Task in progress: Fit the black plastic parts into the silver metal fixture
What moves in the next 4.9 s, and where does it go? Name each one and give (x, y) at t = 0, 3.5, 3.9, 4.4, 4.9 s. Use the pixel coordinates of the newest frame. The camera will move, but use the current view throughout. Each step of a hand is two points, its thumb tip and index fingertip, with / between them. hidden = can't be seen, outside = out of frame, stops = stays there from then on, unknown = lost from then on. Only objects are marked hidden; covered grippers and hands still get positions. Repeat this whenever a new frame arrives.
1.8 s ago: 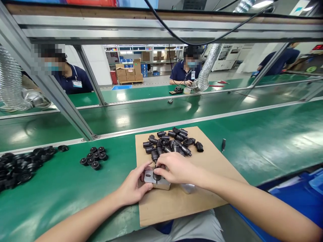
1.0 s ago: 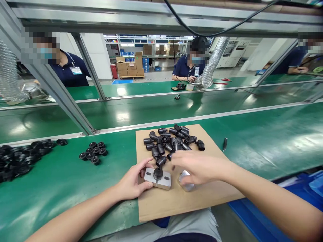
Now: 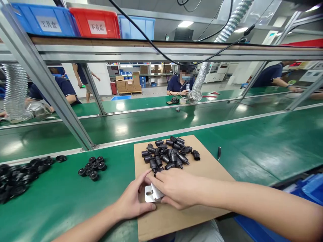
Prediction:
silver slotted fixture plate: (154, 194) hidden hidden (160, 211) (159, 212)
right hand: (161, 202)/(150, 180) (157, 189)/(159, 192) (153, 194)/(154, 191) (156, 200)/(162, 204) (159, 204)/(148, 208)

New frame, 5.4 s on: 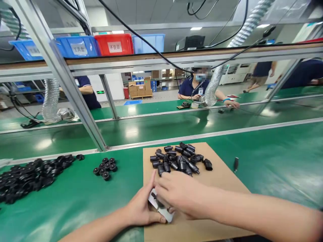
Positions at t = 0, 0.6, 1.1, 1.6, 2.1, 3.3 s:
silver slotted fixture plate: (160, 206) (159, 201) (161, 193) (155, 189) hidden hidden
pile of black plastic connectors: (179, 160) (179, 160) (180, 162) (177, 156) (175, 154) (176, 129)
left hand: (166, 225)/(153, 168) (167, 209)/(157, 169) (159, 188)/(150, 161) (178, 172)/(163, 145) (173, 172)/(159, 144) (175, 134)/(170, 126)
right hand: (170, 208)/(160, 194) (162, 198)/(162, 196) (196, 177)/(199, 157) (180, 147)/(184, 140) (185, 176)/(185, 147) (177, 125)/(185, 122)

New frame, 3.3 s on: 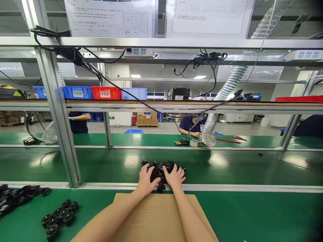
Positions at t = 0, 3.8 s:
left hand: (159, 180)/(155, 168) outside

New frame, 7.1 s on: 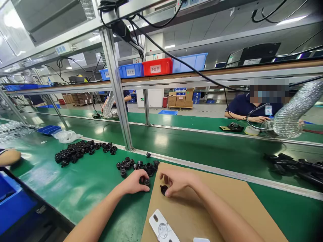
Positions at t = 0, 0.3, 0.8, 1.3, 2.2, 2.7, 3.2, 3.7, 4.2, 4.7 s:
black plastic cylindrical body: (145, 182) (151, 182) (152, 172) (151, 170) (151, 172) (152, 175) (149, 168) (144, 170) (141, 189) (141, 189)
black plastic cap: (164, 190) (162, 183) (160, 171) (157, 170) (156, 171) (155, 174) (153, 167) (150, 168) (141, 185) (141, 185)
left hand: (149, 191)/(149, 182) (156, 191)/(155, 184) (154, 175)/(155, 168) (154, 174)/(154, 166) (153, 175)/(154, 167) (154, 179)/(154, 169) (148, 169)/(149, 158) (145, 171)/(148, 161) (129, 168)/(132, 159) (135, 164)/(132, 161)
right hand: (167, 198)/(160, 180) (165, 192)/(161, 186) (160, 177)/(159, 174) (155, 175)/(154, 169) (154, 176)/(152, 169) (157, 168)/(158, 174) (153, 170)/(151, 166) (153, 169)/(152, 166) (150, 172)/(148, 172) (149, 179)/(150, 174)

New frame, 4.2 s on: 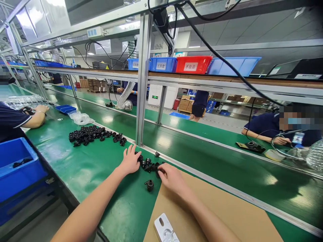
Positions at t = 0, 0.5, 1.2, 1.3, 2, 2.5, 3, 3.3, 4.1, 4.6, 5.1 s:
black plastic cylindrical body: hidden (141, 158) (157, 166) (157, 165) (157, 166) (154, 169) (157, 171) (157, 169) (158, 170) (157, 167) (155, 183)
black plastic cap: (158, 169) (160, 174) (165, 163) (164, 164) (164, 166) (160, 169) (166, 171) (164, 168) (164, 170) (163, 168) (155, 179)
left hand: (137, 162)/(142, 154) (145, 161)/(143, 157) (160, 170)/(160, 162) (160, 170)/(160, 161) (160, 171)/(162, 162) (160, 175)/(162, 165) (161, 176)/(163, 167) (162, 172)/(162, 162) (163, 176)/(163, 166) (162, 173)/(161, 161) (142, 154)/(141, 148)
right hand: (160, 172)/(157, 172) (157, 179)/(159, 174) (166, 164)/(163, 160) (166, 165)/(164, 160) (163, 170)/(161, 162) (168, 173)/(159, 169) (163, 174)/(161, 171) (169, 170)/(163, 165) (166, 166)/(163, 167) (165, 173)/(163, 164) (155, 182)/(156, 180)

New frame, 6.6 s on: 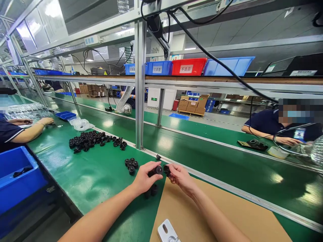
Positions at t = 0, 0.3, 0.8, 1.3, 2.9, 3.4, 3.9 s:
right hand: (169, 164)/(165, 170) (166, 166)/(164, 171) (166, 174)/(162, 166) (170, 176)/(163, 169) (163, 175)/(171, 181) (163, 172)/(162, 166) (160, 180)/(159, 178)

